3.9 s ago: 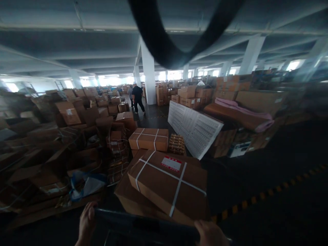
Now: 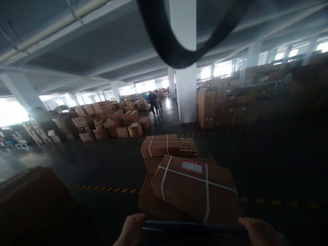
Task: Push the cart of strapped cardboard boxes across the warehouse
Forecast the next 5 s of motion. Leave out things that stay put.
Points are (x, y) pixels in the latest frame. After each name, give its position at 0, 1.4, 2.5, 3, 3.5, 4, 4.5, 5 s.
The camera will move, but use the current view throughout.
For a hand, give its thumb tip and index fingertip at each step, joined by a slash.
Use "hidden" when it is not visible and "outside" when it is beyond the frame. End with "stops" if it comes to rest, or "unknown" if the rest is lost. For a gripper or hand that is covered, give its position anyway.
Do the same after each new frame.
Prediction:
platform cart loaded with strapped cardboard boxes: (184, 198) (172, 131) (165, 119) (157, 119) (155, 119) (157, 119) (160, 120) (157, 118)
left hand: (142, 230)/(144, 227) (155, 139)/(155, 138) (152, 123)/(153, 122) (146, 122)/(146, 122) (145, 121)/(145, 121) (146, 122)/(147, 122) (151, 123)/(151, 123) (147, 123)/(148, 122)
right hand: (247, 226)/(236, 224) (188, 132)/(187, 133) (174, 120)/(174, 120) (166, 120)/(166, 120) (165, 119)/(165, 120) (167, 121)/(166, 121) (173, 121)/(171, 121) (169, 119)/(168, 119)

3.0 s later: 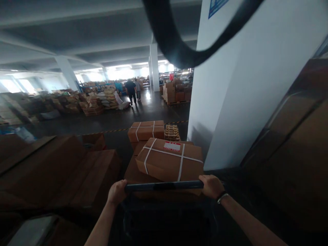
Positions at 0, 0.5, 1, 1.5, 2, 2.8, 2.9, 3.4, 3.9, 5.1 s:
platform cart loaded with strapped cardboard boxes: (165, 174) (159, 179) (162, 170) (170, 169) (161, 165) (162, 162) (163, 162) (156, 157) (157, 152) (161, 167)
left hand: (126, 190)/(126, 189) (122, 191)/(122, 188) (126, 187)/(128, 184) (143, 188)/(143, 183) (131, 184)/(132, 181) (138, 179)/(136, 177) (138, 178)/(137, 177) (129, 175)/(129, 173) (131, 169)/(130, 167) (127, 191)/(127, 186)
right hand: (203, 186)/(201, 185) (204, 191)/(202, 190) (202, 186)/(198, 185) (217, 182)/(208, 178) (202, 174)/(198, 172) (202, 169)/(197, 166) (202, 168)/(197, 165) (191, 161)/(187, 160) (190, 155)/(187, 153) (198, 170)/(194, 170)

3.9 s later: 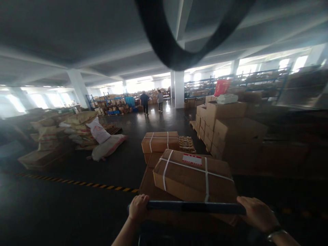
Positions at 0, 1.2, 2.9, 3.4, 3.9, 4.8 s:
platform cart loaded with strapped cardboard boxes: (184, 187) (193, 221) (188, 187) (179, 177) (170, 183) (173, 178)
left hand: (148, 206)/(147, 204) outside/(140, 238) (154, 208)/(152, 199) (145, 188)/(145, 186) (131, 197)/(134, 192) (140, 184)/(141, 190)
right hand: (244, 208)/(237, 202) outside (241, 208)/(237, 206) (217, 193)/(214, 191) (213, 203)/(209, 199) (222, 199)/(217, 197)

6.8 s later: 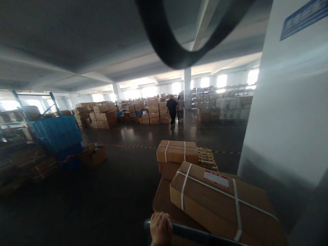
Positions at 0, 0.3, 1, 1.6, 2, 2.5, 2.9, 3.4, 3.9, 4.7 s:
platform cart loaded with strapped cardboard boxes: (205, 208) (217, 216) (207, 202) (207, 193) (199, 187) (208, 185) (209, 182) (199, 177) (204, 176) (195, 168)
left hand: (165, 218)/(170, 220) (169, 220)/(173, 223) (160, 203)/(162, 207) (164, 193)/(166, 196) (157, 185)/(159, 189) (171, 183)/(172, 186) (175, 185)/(178, 188) (165, 181)/(167, 184) (171, 180)/(173, 181) (161, 168)/(162, 171)

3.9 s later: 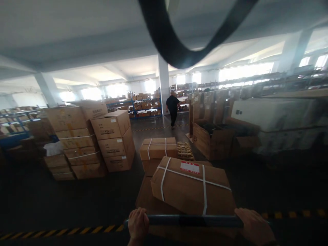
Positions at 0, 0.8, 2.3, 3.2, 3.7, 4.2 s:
platform cart loaded with strapped cardboard boxes: (182, 195) (172, 185) (177, 176) (169, 173) (154, 166) (137, 158)
left hand: (142, 212)/(145, 210) (132, 191)/(134, 195) (141, 168)/(142, 173) unknown
right hand: (241, 214)/(233, 210) (211, 202)/(205, 199) (211, 205)/(207, 202) (190, 204)/(190, 203) (161, 189)/(162, 189) (139, 174)/(140, 176)

